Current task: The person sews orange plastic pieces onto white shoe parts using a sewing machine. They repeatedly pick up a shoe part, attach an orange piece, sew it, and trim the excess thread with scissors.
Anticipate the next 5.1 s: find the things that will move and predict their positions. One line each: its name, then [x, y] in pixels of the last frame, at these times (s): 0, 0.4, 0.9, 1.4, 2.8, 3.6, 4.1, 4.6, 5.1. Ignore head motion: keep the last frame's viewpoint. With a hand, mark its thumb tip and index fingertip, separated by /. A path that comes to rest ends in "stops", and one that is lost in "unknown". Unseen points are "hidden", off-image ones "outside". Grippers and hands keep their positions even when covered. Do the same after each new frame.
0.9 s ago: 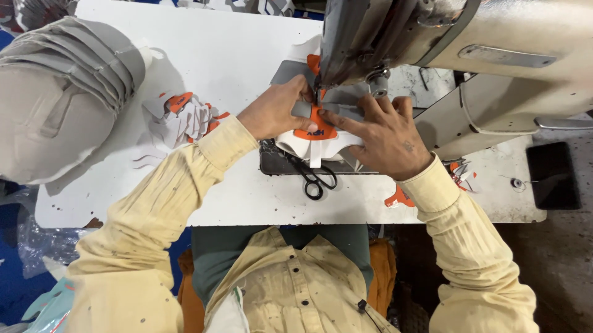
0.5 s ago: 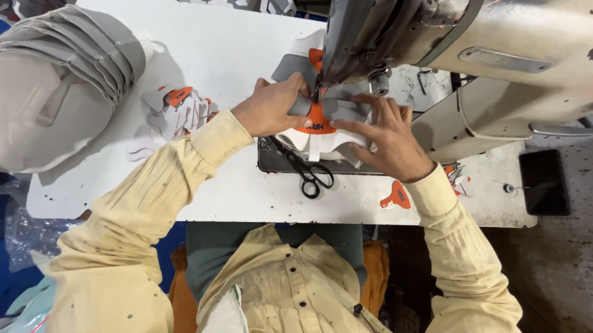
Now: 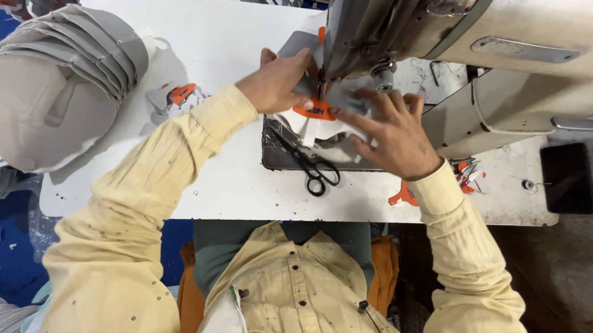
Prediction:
grey and white shoe part with orange piece: [318, 105] [318, 93] [316, 91] [307, 82] [309, 102] [305, 105] [312, 108] [312, 108] [310, 104]
grey and white shoe part with orange piece: [313, 39] [313, 39] [313, 39] [313, 39] [313, 39] [313, 39] [218, 112] [208, 104] hidden
black scissors: [309, 166] [309, 166] [309, 166] [309, 166] [309, 166] [294, 209] [285, 191] [285, 156] [288, 174]
left hand: [311, 105]/[308, 71] [306, 84]/[335, 51] [307, 81]/[334, 55] [298, 87]/[297, 59] [313, 105]/[289, 96] [305, 112]/[287, 102] [258, 107]/[246, 98] [252, 107]/[236, 93] [315, 109]/[311, 102]
right hand: [352, 139]/[337, 114] [335, 140]/[326, 109] [335, 131]/[327, 104] [357, 118]/[334, 99] [340, 164]/[338, 156] [297, 209]/[298, 199] [288, 206]/[292, 194] [281, 170]/[288, 168] [326, 157]/[332, 134]

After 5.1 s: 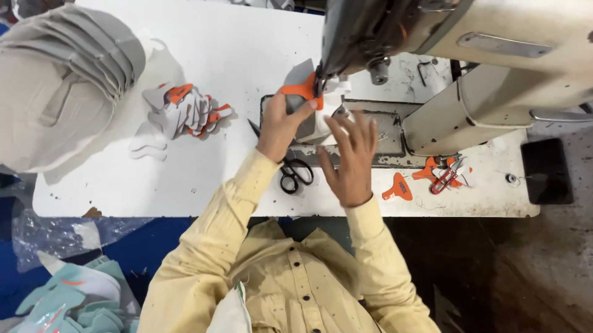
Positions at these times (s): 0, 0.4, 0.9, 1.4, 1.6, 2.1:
grey and white shoe part with orange piece: [309, 98] [309, 95] [305, 89] [307, 85] [305, 87] [308, 106]
left hand: [314, 102]/[310, 97] [314, 100]/[307, 92] [309, 86]/[305, 81] [275, 76]/[272, 67] [279, 80]/[283, 65] [294, 135]/[299, 117]
right hand: [325, 148]/[331, 124] [324, 137]/[323, 115] [338, 124]/[327, 98] [339, 123]/[331, 93] [342, 121]/[333, 94] [352, 116]/[333, 104]

